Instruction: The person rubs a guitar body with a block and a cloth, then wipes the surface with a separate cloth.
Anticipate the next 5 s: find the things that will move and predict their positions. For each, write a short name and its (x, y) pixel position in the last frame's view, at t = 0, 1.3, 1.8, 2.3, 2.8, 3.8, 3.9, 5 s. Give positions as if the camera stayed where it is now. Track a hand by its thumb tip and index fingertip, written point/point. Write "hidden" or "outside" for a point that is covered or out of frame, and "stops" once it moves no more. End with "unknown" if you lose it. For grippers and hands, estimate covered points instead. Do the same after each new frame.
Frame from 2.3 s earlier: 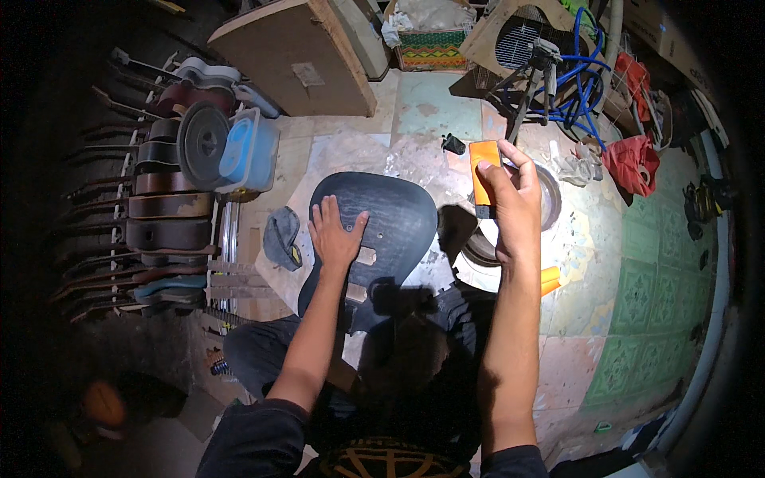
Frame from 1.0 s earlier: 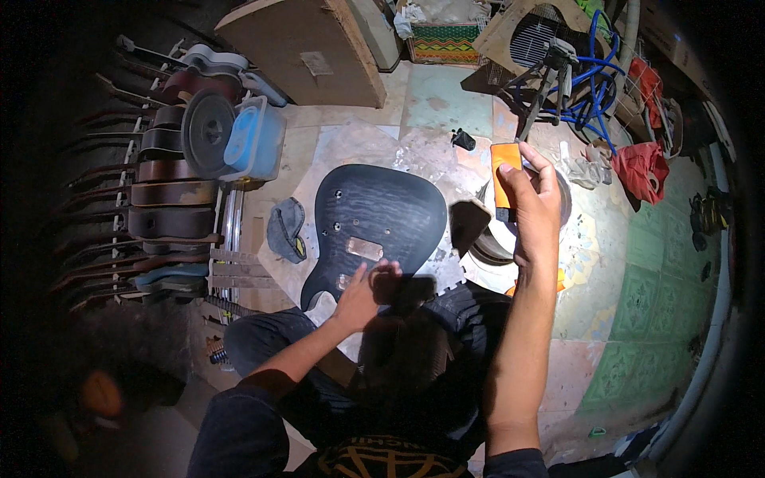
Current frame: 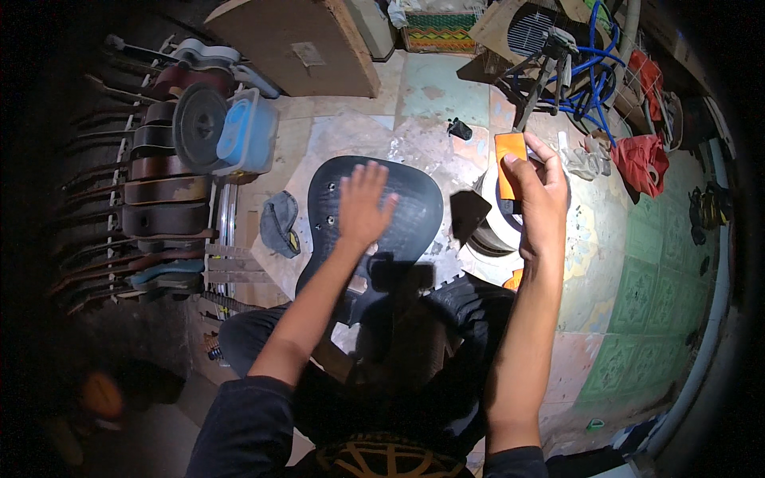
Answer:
black electric guitar body: (368, 231) (368, 231) (353, 244) (333, 275) (311, 240) (309, 243) (321, 238) (367, 242)
block wrapped in orange sandpaper: (510, 171) (500, 238) (499, 239) (482, 238) (451, 249) (438, 238) (445, 240) (461, 242)
left hand: (394, 198)/(381, 167) (395, 328)/(401, 326) (394, 346)/(395, 346) (382, 368)/(387, 366) (362, 290)/(336, 257) (225, 82)/(247, 97) (258, 79)/(281, 96) (401, 157)/(392, 140)
right hand: (511, 156)/(523, 138) (497, 234)/(511, 215) (495, 235)/(508, 216) (469, 238)/(484, 219) (446, 245)/(462, 234) (439, 232)/(454, 224) (438, 232)/(454, 223) (461, 235)/(476, 225)

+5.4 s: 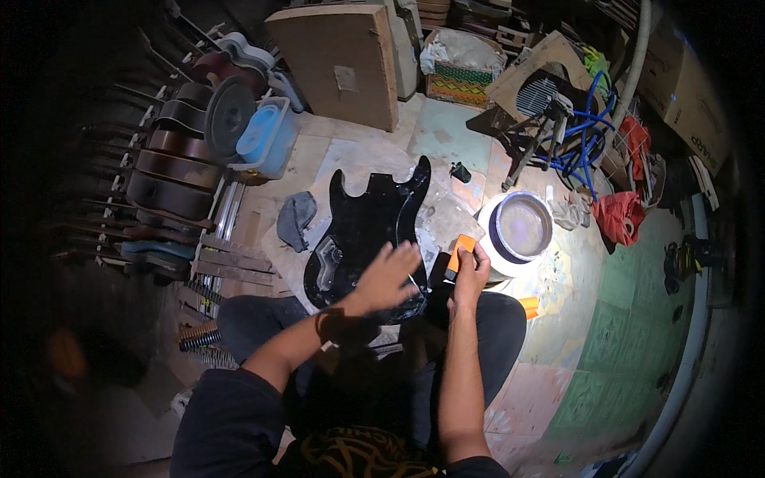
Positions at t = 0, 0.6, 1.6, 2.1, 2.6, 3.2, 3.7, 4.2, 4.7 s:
grey and yellow cloth: (295, 220) (295, 220) (284, 210) (389, 255) (425, 166) (396, 305) (379, 199) (340, 181) (395, 282)
left hand: (416, 289)/(418, 254) (383, 298)/(372, 265) (282, 222)/(270, 215) (403, 280)/(401, 247) (425, 179)/(427, 155) (390, 333)/(411, 311) (385, 218)/(384, 193) (347, 194)/(339, 174) (409, 308)/(420, 282)

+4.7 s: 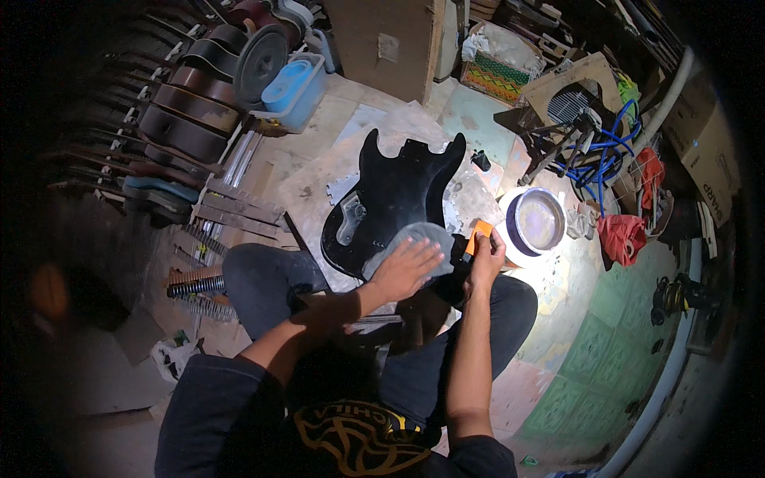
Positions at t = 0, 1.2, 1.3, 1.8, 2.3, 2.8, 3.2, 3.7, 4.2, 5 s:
block wrapped in orange sandpaper: (478, 239) (478, 238) (476, 239) (480, 243) (483, 245) (482, 241) (476, 244) (472, 245) (479, 247) (493, 249)
grey and yellow cloth: (417, 249) (375, 257) (407, 270) (425, 204) (399, 138) (388, 169) (374, 196) (417, 162) (382, 158) (311, 215)
left hand: (423, 278)/(440, 255) (399, 284)/(388, 257) (416, 298)/(417, 270) (443, 224)/(448, 201) (403, 144)/(396, 127) (387, 194)/(391, 173) (369, 227)/(379, 201) (422, 187)/(429, 162) (382, 177)/(383, 155) (297, 211)/(281, 215)
right hand: (480, 232)/(491, 229) (478, 233)/(489, 230) (478, 234)/(488, 231) (482, 238)/(494, 234) (486, 238)/(498, 234) (482, 235)/(494, 231) (477, 238)/(489, 234) (473, 238)/(487, 232) (477, 239)/(490, 235) (498, 243)/(498, 232)

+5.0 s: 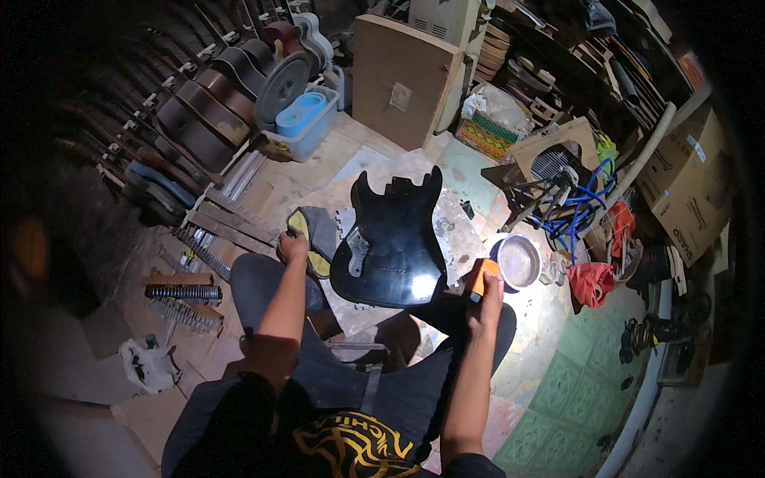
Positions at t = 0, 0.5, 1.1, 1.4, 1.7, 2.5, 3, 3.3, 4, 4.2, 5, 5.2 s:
block wrapped in orange sandpaper: (483, 278) (493, 293) (490, 297) (478, 293) (487, 296) (480, 292) (486, 293) (492, 294) (426, 331) (432, 336) (528, 264) (519, 267)
grey and yellow cloth: (313, 238) (315, 241) (315, 241) (315, 241) (314, 239) (190, 191) (203, 288) (215, 246) (265, 291) stops
left hand: (302, 232)/(285, 234) (335, 395)/(517, 448) (398, 429)/(524, 412) (313, 204)/(298, 203) (291, 219)/(285, 220) (195, 216)/(194, 212) (181, 260)/(186, 266) (223, 281)/(214, 275) (405, 335)/(404, 301) (420, 332)/(424, 310) (358, 255)/(341, 234) (347, 253)/(339, 236)
right hand: (488, 273)/(487, 265) (510, 294)/(494, 281) (503, 296)/(488, 283) (499, 294)/(489, 280) (498, 296)/(495, 279) (492, 291)/(492, 274) (496, 290)/(494, 275) (498, 292)/(499, 276) (448, 322)/(425, 303) (453, 327)/(431, 308) (526, 268)/(538, 260) (516, 271)/(523, 260)

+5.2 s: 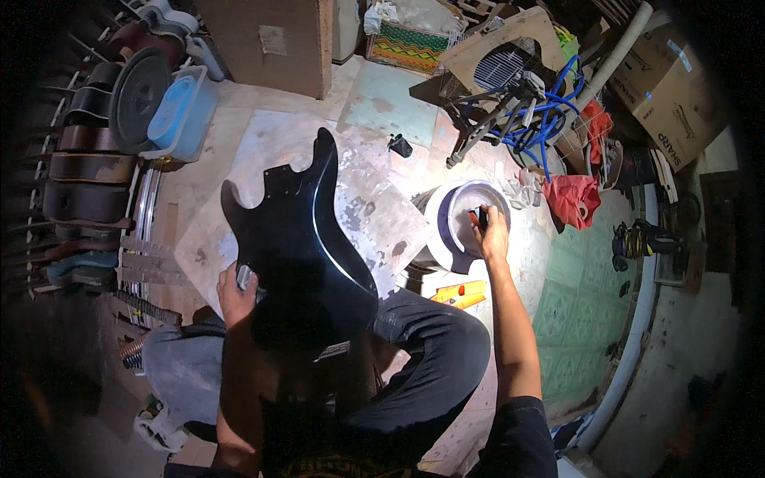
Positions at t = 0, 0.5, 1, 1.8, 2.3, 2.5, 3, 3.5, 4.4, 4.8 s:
block wrapped in orange sandpaper: (479, 219) (488, 206) (368, 166) (380, 149) (347, 204) (386, 155) (340, 209) (354, 170) (364, 175) (344, 257)
left hand: (253, 278)/(237, 261) (244, 266)/(242, 260) (270, 256)/(247, 242) (289, 258)/(252, 244) (284, 260)/(248, 247) (286, 261)/(251, 247) (281, 261)/(247, 247) (286, 259)/(252, 247) (284, 257)/(250, 245) (286, 255)/(256, 230)
right hand: (476, 223)/(483, 208) (481, 208)/(496, 196) (367, 180)/(370, 154) (376, 174)/(373, 144) (357, 202)/(346, 174) (374, 169)/(371, 143) (346, 207)/(344, 183) (353, 182)/(357, 158) (369, 181)/(366, 153) (339, 249)/(340, 219)

